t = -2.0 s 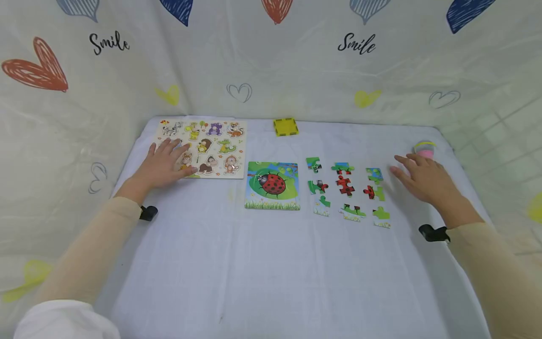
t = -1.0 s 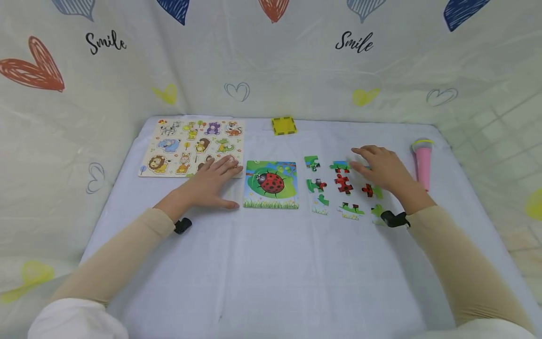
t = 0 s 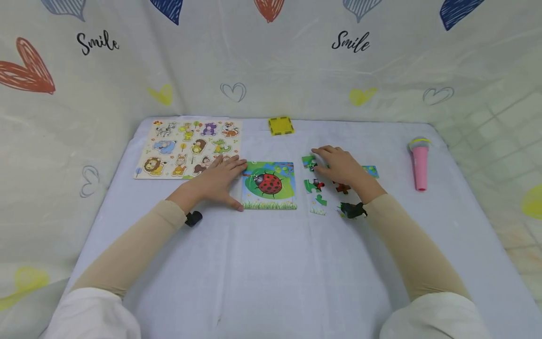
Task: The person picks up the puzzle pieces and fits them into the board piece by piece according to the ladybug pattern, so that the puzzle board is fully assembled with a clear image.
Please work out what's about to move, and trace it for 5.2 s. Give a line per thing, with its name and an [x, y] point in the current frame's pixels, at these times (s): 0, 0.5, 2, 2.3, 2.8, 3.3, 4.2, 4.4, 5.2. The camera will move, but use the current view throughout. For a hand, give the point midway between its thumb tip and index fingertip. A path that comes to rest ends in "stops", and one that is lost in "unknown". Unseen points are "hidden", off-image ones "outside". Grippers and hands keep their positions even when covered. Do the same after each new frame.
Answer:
green corner puzzle piece with ladybug eye: [309, 163] [310, 164] [297, 165] [291, 169] [282, 172] [275, 171] [267, 171] [262, 170] [255, 169]
right hand: [321, 159] [322, 164] [309, 166] [302, 169] [290, 173] [284, 172] [273, 173] [272, 173] [264, 174]

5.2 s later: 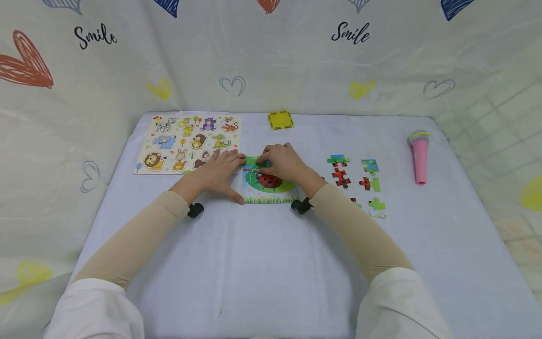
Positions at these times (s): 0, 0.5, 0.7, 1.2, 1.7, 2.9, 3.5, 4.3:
blue and green edge puzzle piece: [339, 160] [339, 160] [339, 160] [339, 160] hidden [340, 160] [327, 157] [285, 163]
right hand: [264, 169] [264, 168] [263, 169] [275, 163] [322, 156] [348, 162] [337, 159] [292, 164]

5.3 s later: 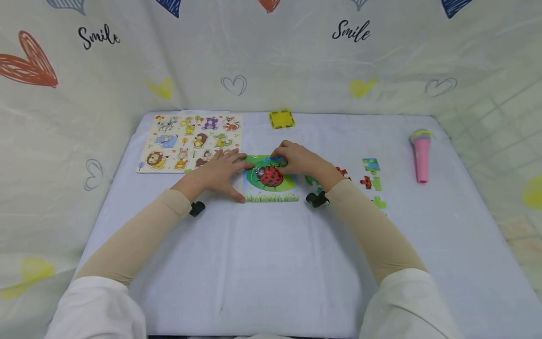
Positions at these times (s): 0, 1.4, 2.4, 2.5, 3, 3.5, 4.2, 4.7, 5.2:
right hand: [281, 165] [278, 166] [274, 170] [273, 170] [274, 167] [275, 166] [328, 153] [383, 167] [382, 167]

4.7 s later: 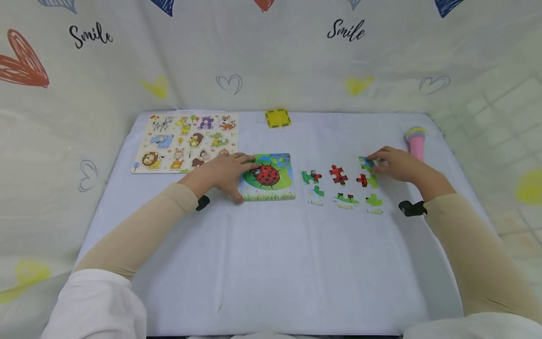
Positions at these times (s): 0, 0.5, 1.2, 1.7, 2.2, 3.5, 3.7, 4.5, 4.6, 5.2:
blue and green corner puzzle piece: [368, 163] [368, 161] [340, 154] [319, 156] [299, 159] [283, 162] stops
left hand: [260, 183] [260, 183] [260, 183] [260, 183] [260, 183] [260, 182] [260, 182] [265, 176] [265, 174] [277, 174]
right hand: [378, 165] [377, 165] [346, 156] [326, 158] [305, 161] [286, 167] stops

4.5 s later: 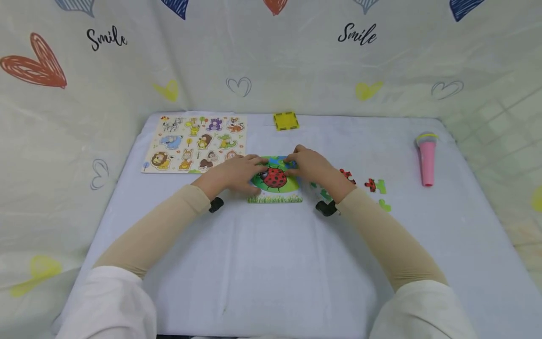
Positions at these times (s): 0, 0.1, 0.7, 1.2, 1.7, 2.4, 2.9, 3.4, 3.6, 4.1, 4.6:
left hand: [272, 179] [272, 177] [283, 177] [281, 174] [276, 174] stops

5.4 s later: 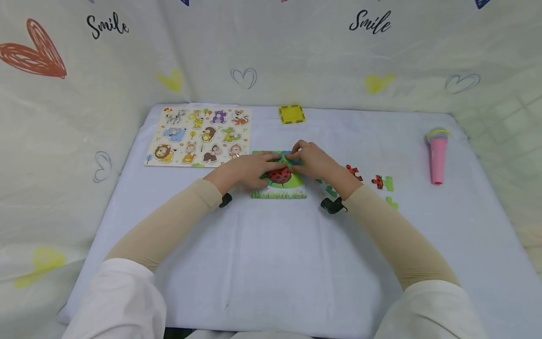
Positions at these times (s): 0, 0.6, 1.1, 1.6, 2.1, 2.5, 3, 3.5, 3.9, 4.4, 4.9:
green puzzle piece with red and black tab: [319, 180] [319, 180] [319, 180] [319, 180] [319, 180] [319, 180] [324, 178] [319, 176] [317, 171] [287, 175] [266, 175]
left hand: [285, 172] [288, 169] [285, 169] [287, 167] [288, 167] [273, 163] [266, 173] [264, 175] stops
right hand: [294, 163] [297, 158] [297, 158] [296, 161] [353, 163] [373, 181] [335, 179] [327, 179] [326, 174] [296, 179] [274, 182]

